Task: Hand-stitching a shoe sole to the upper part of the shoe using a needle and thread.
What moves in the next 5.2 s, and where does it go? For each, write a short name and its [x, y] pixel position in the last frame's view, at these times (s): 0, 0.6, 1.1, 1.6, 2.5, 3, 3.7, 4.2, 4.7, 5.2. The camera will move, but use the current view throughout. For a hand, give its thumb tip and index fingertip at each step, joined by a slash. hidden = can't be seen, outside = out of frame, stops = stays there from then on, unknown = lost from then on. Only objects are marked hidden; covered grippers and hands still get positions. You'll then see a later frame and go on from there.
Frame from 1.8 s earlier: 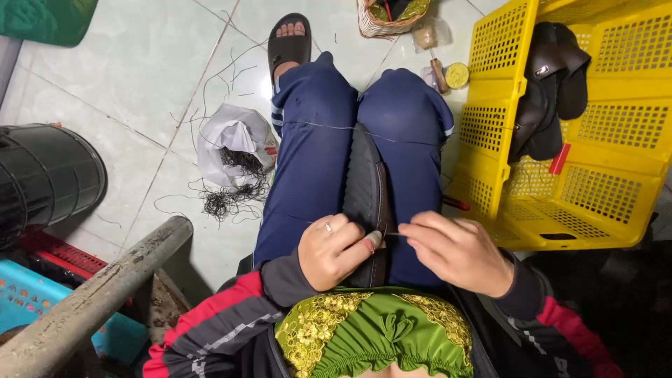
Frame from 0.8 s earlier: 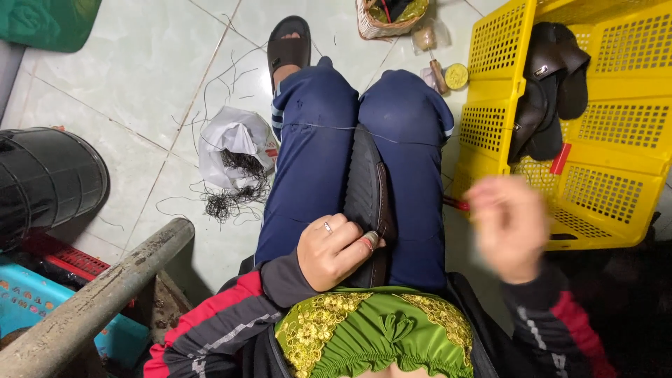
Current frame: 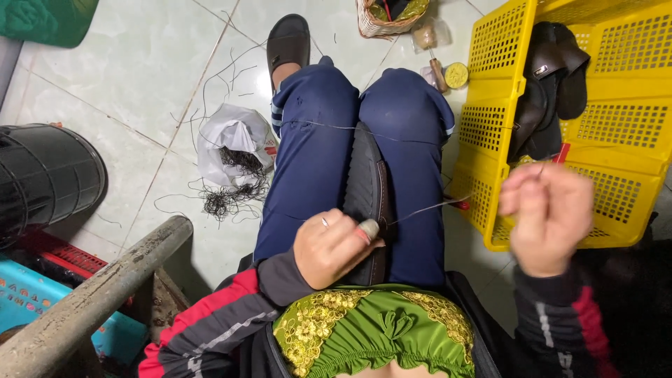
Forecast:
dark sandal with black ribbed sole: [366, 200] [368, 223] [370, 207] [358, 207] [359, 213] [354, 193] [378, 202] [386, 224] [374, 210] [362, 208]
wooden-handled stitching awl: [546, 168] [438, 252] [424, 218] [416, 217] [456, 218] [477, 219] [459, 237] [444, 251] [423, 218] [409, 218]
long dark stitching thread: [425, 209] [389, 235] [347, 203] [291, 193] [309, 141] [409, 216] [399, 234] [398, 237] [329, 193] [312, 136]
left hand: [380, 235]/[372, 230] [364, 185]/[366, 219] [326, 190]/[328, 171] [370, 232]/[352, 199] [362, 221]/[355, 222] [377, 233]/[384, 203] [386, 245]/[380, 225] [381, 197]/[378, 229] [280, 162]/[281, 134] [375, 229]/[358, 195]
right hand: [530, 182]/[524, 172] [408, 246]/[400, 240] [422, 222]/[390, 207] [417, 224]/[381, 208] [390, 231]/[389, 215] [474, 228]/[439, 206] [456, 236]/[435, 205] [416, 251]/[408, 245] [418, 223]/[386, 209] [407, 221]/[377, 207]

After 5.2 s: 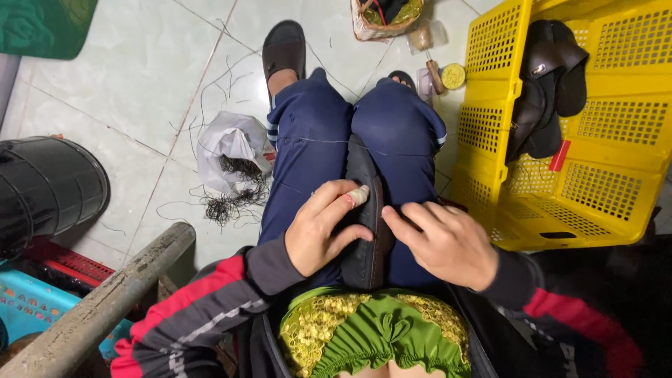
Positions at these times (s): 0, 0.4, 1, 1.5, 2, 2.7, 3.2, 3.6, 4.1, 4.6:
dark sandal with black ribbed sole: [365, 212] [368, 199] [364, 191] [380, 197] [381, 199] [398, 215] [386, 209] [372, 213] [361, 194] [368, 195]
wooden-handled stitching awl: [414, 221] [404, 220] [462, 209] [442, 226] [418, 247] [447, 250] [441, 216] [424, 216] [407, 216] [426, 211]
long dark stitching thread: [315, 141] [323, 134] [418, 215] [400, 233] [404, 239] [408, 230] [357, 196] [306, 190] [310, 147] [323, 141]
left hand: [379, 232]/[361, 198] [368, 256]/[372, 253] [387, 234]/[404, 203] [397, 244]/[387, 245] [397, 246]/[391, 243] [391, 149]/[388, 187] [323, 171]/[331, 157] [384, 232]/[369, 199] [368, 254]/[355, 246] [369, 218]/[358, 203]
right hand: [412, 223]/[382, 210] [404, 227]/[402, 208] [477, 225]/[444, 203] [438, 238]/[426, 233] [433, 250]/[425, 255] [426, 241]/[413, 238] [434, 219]/[400, 208] [415, 223]/[391, 208] [404, 226]/[398, 204] [420, 211]/[390, 200]

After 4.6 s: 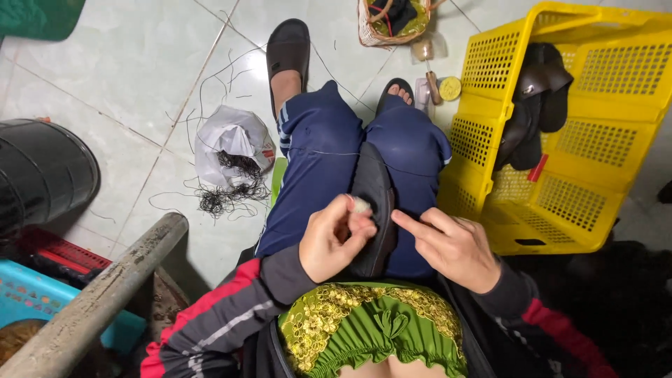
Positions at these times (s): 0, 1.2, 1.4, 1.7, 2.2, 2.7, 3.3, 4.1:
dark sandal with black ribbed sole: [375, 208] [386, 212] [392, 227] [392, 227] [381, 215] [378, 216] [378, 212] [391, 197]
wooden-handled stitching awl: [428, 226] [443, 249] [447, 250] [436, 244] [427, 220] [428, 219] [429, 218] [511, 231]
long dark stitching thread: [331, 152] [401, 232] [410, 237] [402, 218] [330, 183] [336, 164] [335, 157] [422, 213]
left hand: [372, 229]/[363, 215] [388, 239]/[370, 246] [399, 200]/[386, 230] [382, 132]/[392, 168] [384, 236]/[380, 197] [392, 242]/[378, 189] [373, 226]/[365, 211] [403, 243]/[400, 221]
right hand: [422, 226]/[394, 214] [423, 242]/[413, 239] [424, 249]/[416, 243] [414, 242]/[406, 237] [427, 224]/[398, 212] [405, 228]/[397, 213] [423, 222]/[399, 211] [517, 227]/[520, 200]

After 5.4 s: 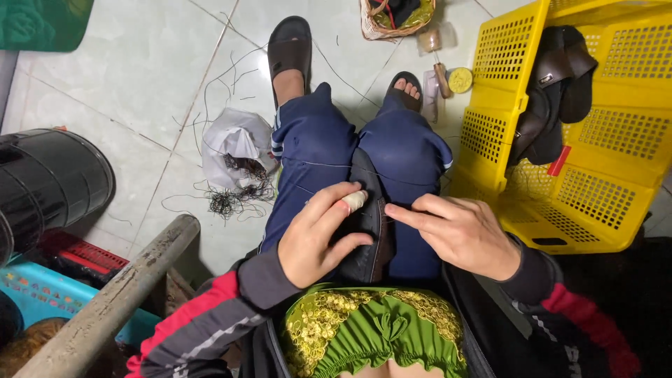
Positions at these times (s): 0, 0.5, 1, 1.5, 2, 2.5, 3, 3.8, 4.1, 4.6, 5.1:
dark sandal with black ribbed sole: [365, 216] [362, 218] [360, 221] [348, 201] [343, 186] [360, 193] [358, 189] [376, 183] [368, 214] [350, 211] [328, 212]
wooden-handled stitching awl: [419, 211] [409, 214] [400, 212] [392, 211] [383, 209] [386, 222] [389, 235] [415, 230] [432, 238] [414, 219] [401, 212]
long dark stitching thread: [307, 190] [314, 171] [313, 173] [275, 224] [299, 195] [319, 171] [378, 238] [389, 220] [382, 218] [328, 208] [305, 175]
left hand: [375, 231]/[359, 199] [380, 241]/[351, 213] [378, 239]/[348, 213] [369, 257]/[355, 234] [355, 229]/[335, 232] [359, 228]/[347, 202] [372, 235]/[370, 235] [370, 228]/[359, 228] [365, 174]/[382, 189] [241, 162]/[245, 153] [363, 225]/[343, 201]
right hand: [423, 217]/[386, 209] [421, 225]/[385, 216] [405, 224]/[379, 215] [399, 237]/[387, 224] [375, 210]/[364, 196] [383, 221]/[372, 212] [413, 240]/[388, 227] [409, 233]/[401, 226] [405, 232]/[397, 229] [412, 221]/[380, 207] [404, 214]/[368, 200]

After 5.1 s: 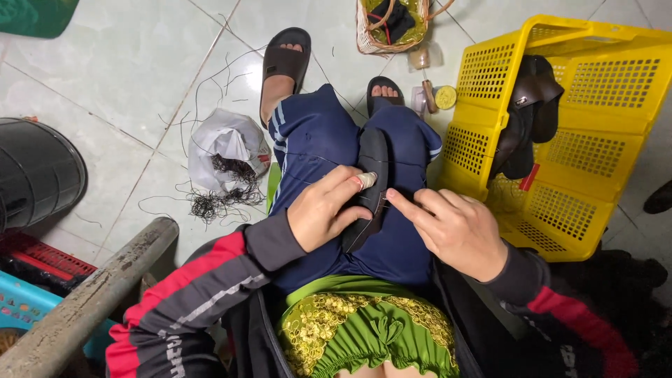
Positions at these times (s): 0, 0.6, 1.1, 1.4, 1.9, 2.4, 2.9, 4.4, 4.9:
dark sandal with black ribbed sole: [370, 190] [364, 175] [375, 172] [390, 166] [406, 176] [418, 175] [418, 175] [368, 180] [377, 173]
wooden-handled stitching awl: [418, 205] [443, 211] [462, 217] [474, 220] [459, 226] [444, 233] hidden [402, 206] [492, 199]
long dark stitching thread: [328, 160] [315, 156] [334, 158] [417, 203] [401, 217] [407, 215] [359, 163] [322, 158] [414, 197]
left hand: [380, 214]/[363, 189] [373, 211]/[351, 205] [376, 215]/[369, 191] [393, 213]/[402, 188] [394, 231]/[384, 232] [390, 210]/[389, 222] [326, 106]/[337, 131] [369, 206]/[365, 216] [390, 214]/[389, 182]
right hand: [420, 207]/[387, 190] [397, 210]/[396, 195] [397, 210]/[394, 196] [464, 230]/[440, 201] [432, 238]/[427, 235] [418, 231]/[415, 225] [427, 210]/[408, 194] [401, 212]/[396, 190] [498, 209]/[458, 187]

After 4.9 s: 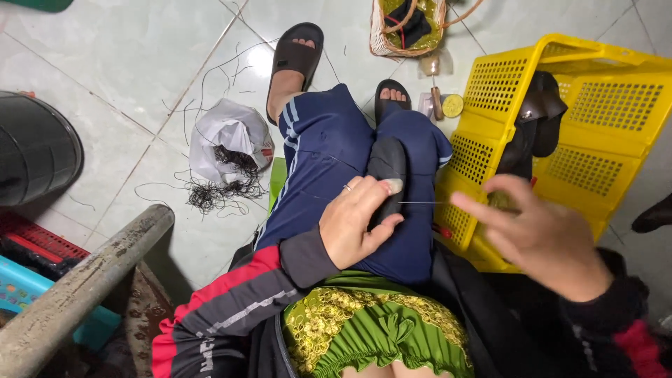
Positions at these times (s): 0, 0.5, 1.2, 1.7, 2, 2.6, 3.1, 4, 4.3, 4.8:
dark sandal with black ribbed sole: [386, 176] [410, 175] [432, 171] [463, 175] [463, 175] [416, 181] [406, 180] [398, 183] [398, 177] [392, 186]
wooden-handled stitching awl: [498, 208] [407, 214] [432, 227] [450, 237] [450, 225] [443, 211] hidden hidden hidden [435, 224]
long dark stitching thread: [420, 203] [403, 214] [414, 209] [431, 203] [433, 194] [424, 196] [358, 153] [354, 156] [411, 206] [391, 215]
left hand: [396, 218]/[397, 186] [397, 227]/[391, 226] [403, 226]/[397, 223] [419, 206]/[417, 218] [438, 82]/[447, 113] [395, 201]/[394, 177] [404, 214]/[396, 184] [391, 213]/[385, 191] [409, 215]/[389, 206] [389, 235]/[369, 185]
right hand: [503, 218]/[464, 194] [426, 220]/[410, 210] [474, 231]/[462, 218] [434, 228]/[425, 224] [432, 210]/[424, 209] [436, 211]/[411, 193] [430, 215]/[408, 196] [409, 212]/[410, 196] [448, 231]/[423, 205] [409, 231]/[412, 210]

